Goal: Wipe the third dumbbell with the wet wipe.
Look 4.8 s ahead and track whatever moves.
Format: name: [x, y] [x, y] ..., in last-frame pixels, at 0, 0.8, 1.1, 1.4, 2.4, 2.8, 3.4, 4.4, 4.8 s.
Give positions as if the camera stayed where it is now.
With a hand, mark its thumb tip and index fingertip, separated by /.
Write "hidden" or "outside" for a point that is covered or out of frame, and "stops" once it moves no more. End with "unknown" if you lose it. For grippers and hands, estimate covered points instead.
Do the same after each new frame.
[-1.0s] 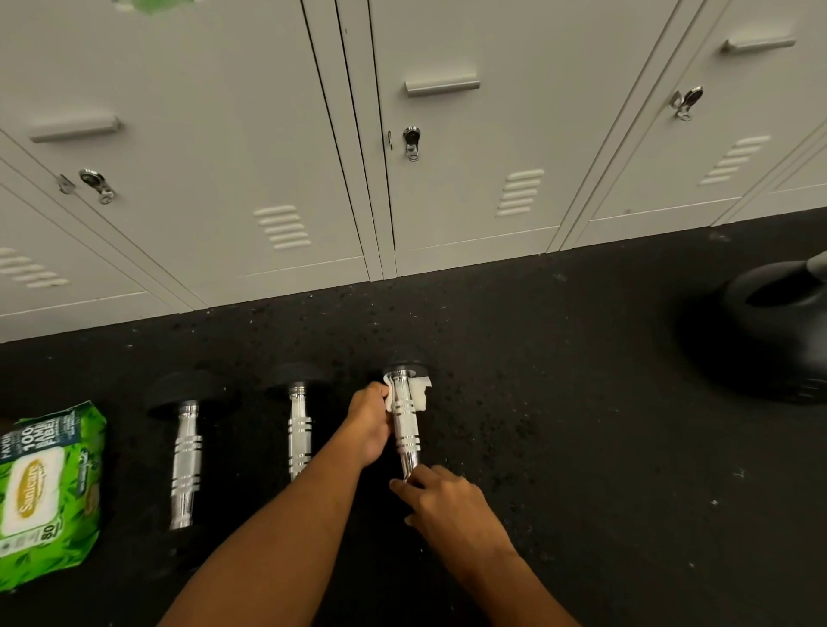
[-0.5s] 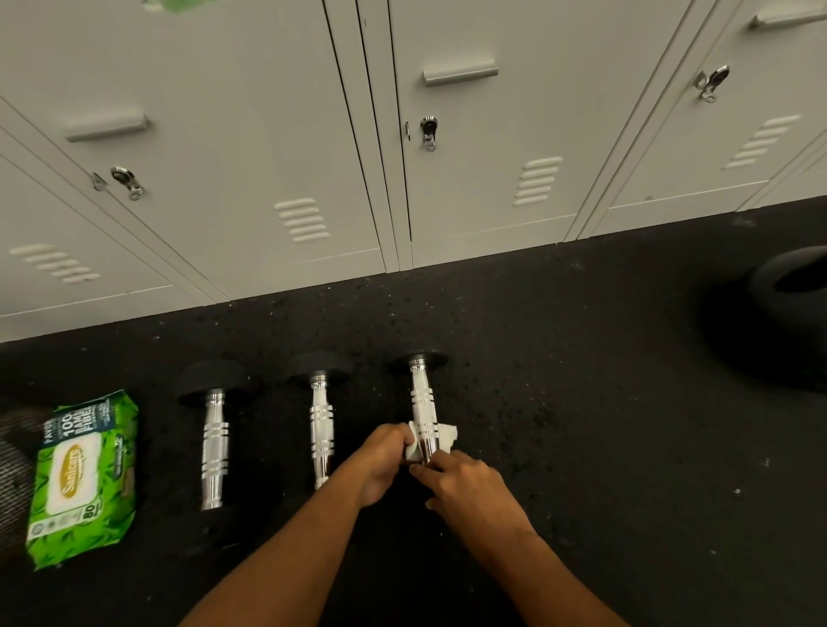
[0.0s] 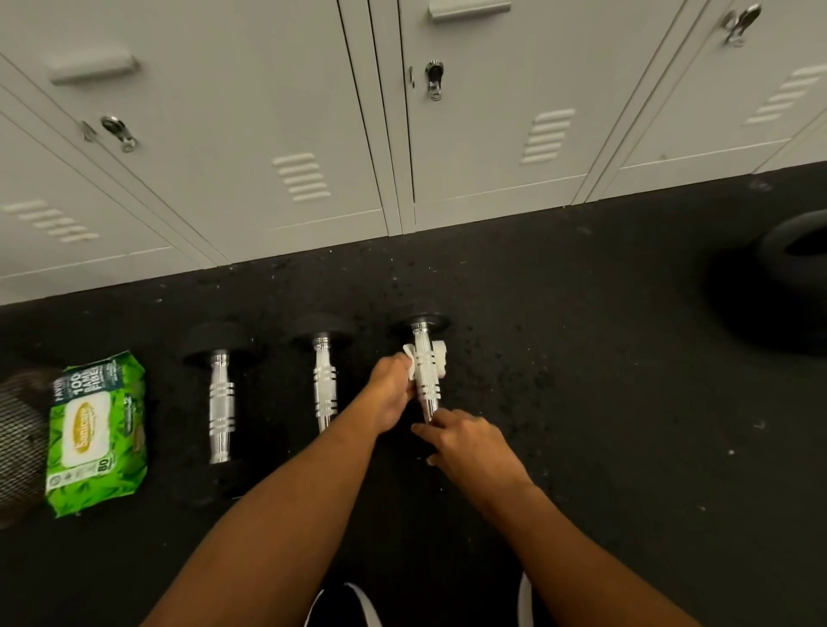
white wet wipe: [426, 359] [425, 346] [434, 397] [433, 388] [429, 344] [435, 365] [443, 351] [433, 345] [435, 384]
left hand: [411, 365]/[434, 363] [408, 353]/[430, 349] [416, 408]/[443, 406] [416, 396]/[444, 390] [438, 347]/[424, 346] [442, 370]/[430, 373] [447, 347]/[446, 329] [430, 346]/[432, 336] [435, 402]/[439, 382]

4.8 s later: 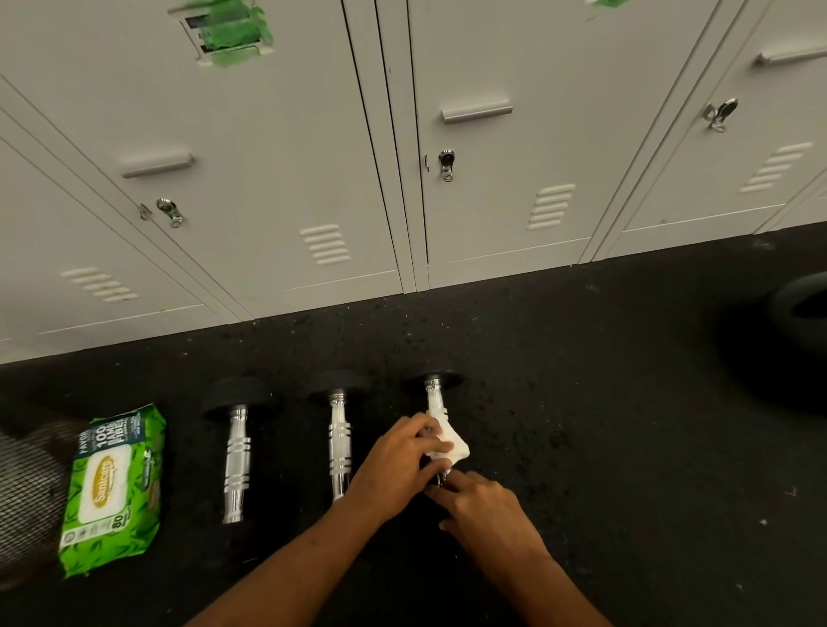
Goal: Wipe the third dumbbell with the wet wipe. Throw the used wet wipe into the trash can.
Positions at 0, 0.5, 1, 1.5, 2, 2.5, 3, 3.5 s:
white wet wipe: [450, 443] [442, 448] [444, 450] [430, 406] [440, 460] [351, 382] hidden hidden
left hand: [450, 463]/[454, 442] [441, 444]/[435, 429] [449, 448]/[433, 437] [426, 396]/[423, 395] [439, 453]/[438, 462] [348, 370]/[351, 368] unknown
right hand: [439, 519]/[416, 474] [440, 516]/[420, 473] [440, 517]/[424, 481] [438, 517]/[418, 470] [443, 518]/[422, 477] [372, 447]/[379, 387] unknown

